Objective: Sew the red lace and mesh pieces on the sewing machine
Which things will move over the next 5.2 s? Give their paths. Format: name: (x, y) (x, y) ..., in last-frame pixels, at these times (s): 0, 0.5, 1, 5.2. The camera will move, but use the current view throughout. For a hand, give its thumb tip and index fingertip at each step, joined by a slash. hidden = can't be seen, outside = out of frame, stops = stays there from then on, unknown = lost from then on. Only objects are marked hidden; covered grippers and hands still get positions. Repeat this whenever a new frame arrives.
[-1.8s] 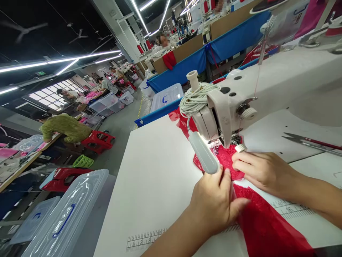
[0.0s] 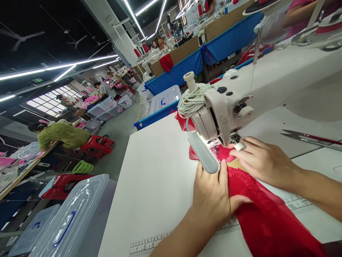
red lace and mesh piece: (220, 153) (219, 151) (216, 150) (198, 145)
left hand: (261, 203)/(227, 158) (263, 205)/(228, 157) (261, 202)/(226, 161) outside

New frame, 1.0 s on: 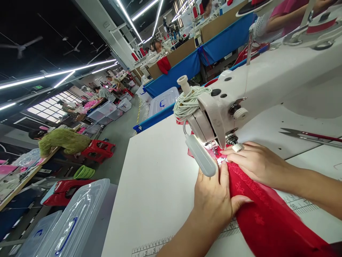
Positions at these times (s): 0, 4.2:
red lace and mesh piece: (215, 151) (197, 147)
left hand: (262, 204)/(226, 162) outside

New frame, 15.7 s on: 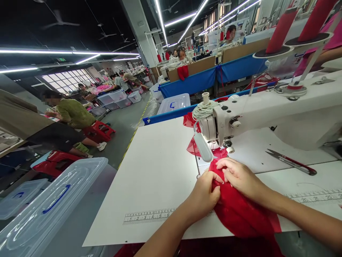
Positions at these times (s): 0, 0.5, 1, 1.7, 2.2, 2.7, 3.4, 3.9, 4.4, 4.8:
red lace and mesh piece: (238, 203) (233, 199) (235, 196) (234, 195) (234, 197) (234, 198) stops
left hand: (214, 188)/(220, 185) (200, 160)/(202, 164) (211, 170)/(214, 164) (206, 167)/(213, 166) (205, 170)/(212, 166) (203, 170)/(212, 165) (205, 171)/(214, 166) (205, 170)/(213, 164) (204, 169)/(212, 163) (207, 169)/(212, 163)
right hand: (223, 172)/(218, 172) (231, 177)/(216, 174) (230, 173)/(215, 169) (230, 170)/(224, 175) (230, 170)/(224, 174) (230, 172)/(223, 175) (229, 171)/(223, 174) (227, 170)/(218, 169) stops

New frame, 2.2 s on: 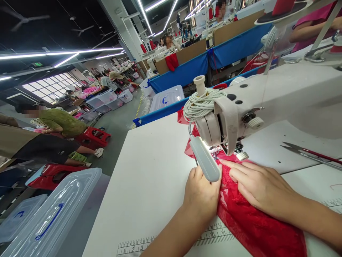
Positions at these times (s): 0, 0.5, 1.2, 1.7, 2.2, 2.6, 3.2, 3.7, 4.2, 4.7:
red lace and mesh piece: (252, 214) (252, 216) (252, 217) (251, 217) (251, 215) (249, 216) (254, 212) (255, 212) (251, 210) (250, 206)
left hand: (209, 179)/(218, 172) (208, 180)/(217, 171) (210, 180)/(219, 171) (210, 179)/(219, 170) (208, 177)/(217, 168) (211, 177)/(217, 168) (230, 191)/(220, 185) (247, 219)/(228, 176) (242, 205)/(225, 172) (238, 201)/(222, 170)
right hand: (241, 177)/(234, 183) (242, 179)/(233, 183) (240, 177)/(233, 182) (238, 176)/(226, 175) (237, 175)/(228, 178) (237, 173)/(228, 177) (247, 180)/(233, 183) (248, 179)/(234, 181) (245, 174)/(233, 177) (238, 172)/(226, 169)

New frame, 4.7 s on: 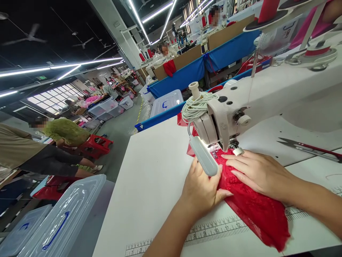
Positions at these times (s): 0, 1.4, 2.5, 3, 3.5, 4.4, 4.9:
red lace and mesh piece: (250, 200) (250, 196) (237, 174) (231, 178) (234, 181) (236, 180) (236, 178)
chain of red mesh pieces: hidden hidden (271, 250) outside outside stops
left hand: (238, 195)/(222, 168) (246, 200)/(223, 166) (260, 218)/(261, 226) (220, 192)/(224, 193) (242, 212)/(245, 211) (231, 199)/(234, 194) (232, 198)/(230, 204)
right hand: (237, 168)/(227, 167) (234, 170)/(233, 173) outside/(292, 255) unknown

